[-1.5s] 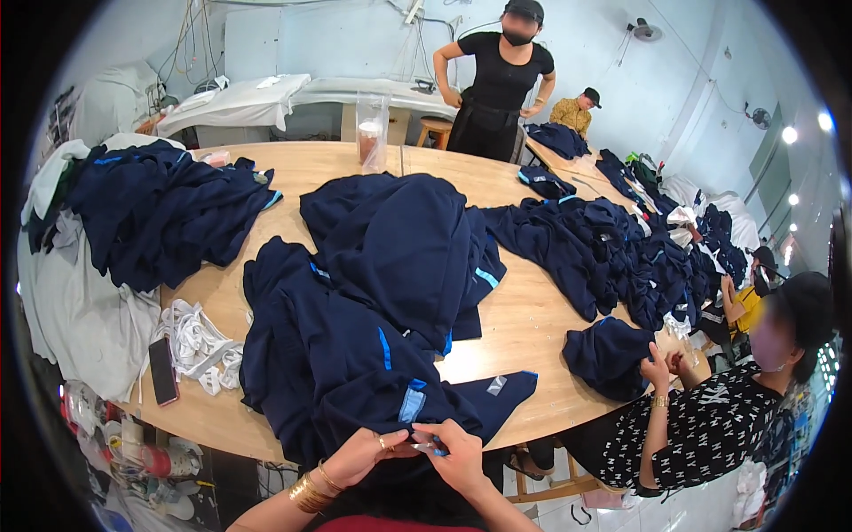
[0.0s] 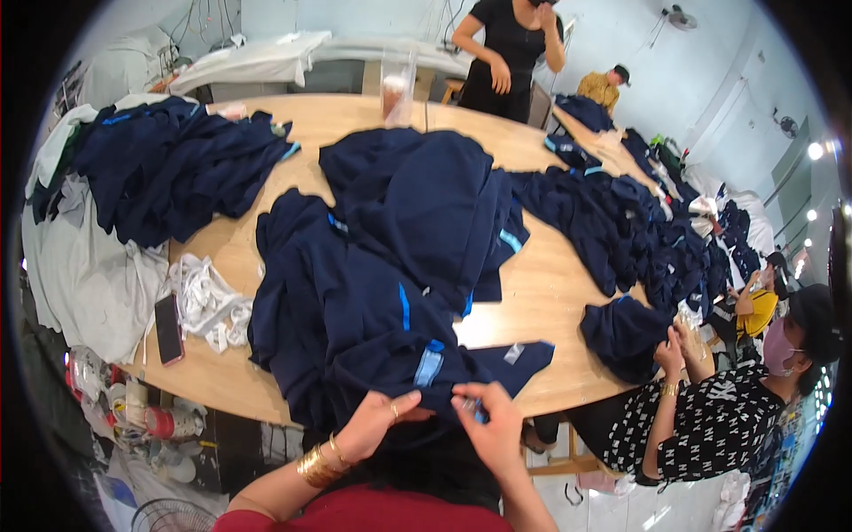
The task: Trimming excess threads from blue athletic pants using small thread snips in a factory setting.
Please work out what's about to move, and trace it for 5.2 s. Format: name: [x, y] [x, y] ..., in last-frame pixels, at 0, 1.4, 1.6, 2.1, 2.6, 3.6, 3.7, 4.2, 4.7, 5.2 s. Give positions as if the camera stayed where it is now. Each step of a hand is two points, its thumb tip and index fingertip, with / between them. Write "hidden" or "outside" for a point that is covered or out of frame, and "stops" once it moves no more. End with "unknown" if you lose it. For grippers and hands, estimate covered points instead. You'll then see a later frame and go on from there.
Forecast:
navy athletic pants with blue trim: [379, 339] [380, 336] [380, 334] [379, 334] [380, 334] [376, 323] [380, 304] [377, 324] stops
blue-handled thread snips: [474, 408] [461, 406] [460, 406] [502, 397] [475, 411] [466, 353] [483, 345] [497, 367] [471, 400] [460, 397]
left hand: [418, 392]/[431, 391] [430, 406]/[435, 397] [431, 408]/[437, 398] [416, 394]/[428, 391] [414, 392]/[426, 405] [408, 351]/[406, 338] [411, 358]/[417, 334] [426, 374]/[424, 385] [429, 370]/[418, 387] [435, 373]/[425, 392]
right hand: [459, 400]/[463, 391] [446, 411]/[469, 400] [446, 411]/[468, 401] [487, 399]/[498, 395] [458, 415]/[475, 405] [450, 370]/[450, 362] [456, 365]/[456, 358] [476, 369]/[486, 352] [456, 408]/[476, 392] [445, 408]/[466, 391]

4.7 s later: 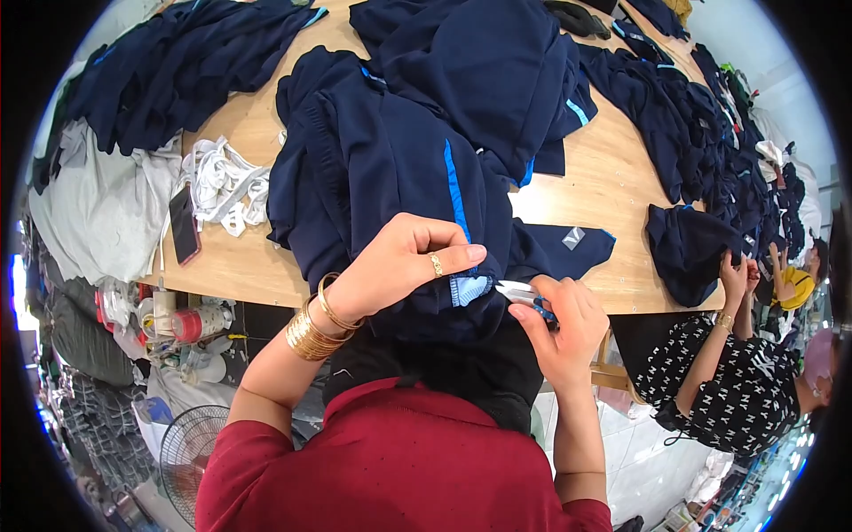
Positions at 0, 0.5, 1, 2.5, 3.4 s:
blue-handled thread snips: [527, 297] [514, 291] [515, 294] [550, 267] [569, 278]
left hand: [480, 252]/[465, 273] [489, 258]/[472, 280] [493, 262]/[473, 285] [478, 238]/[467, 251] [202, 218]/[198, 211]
right hand: [507, 305]/[534, 288] [494, 304]/[523, 284] [498, 306]/[525, 285] [526, 272]/[545, 256] [561, 277]/[570, 271]

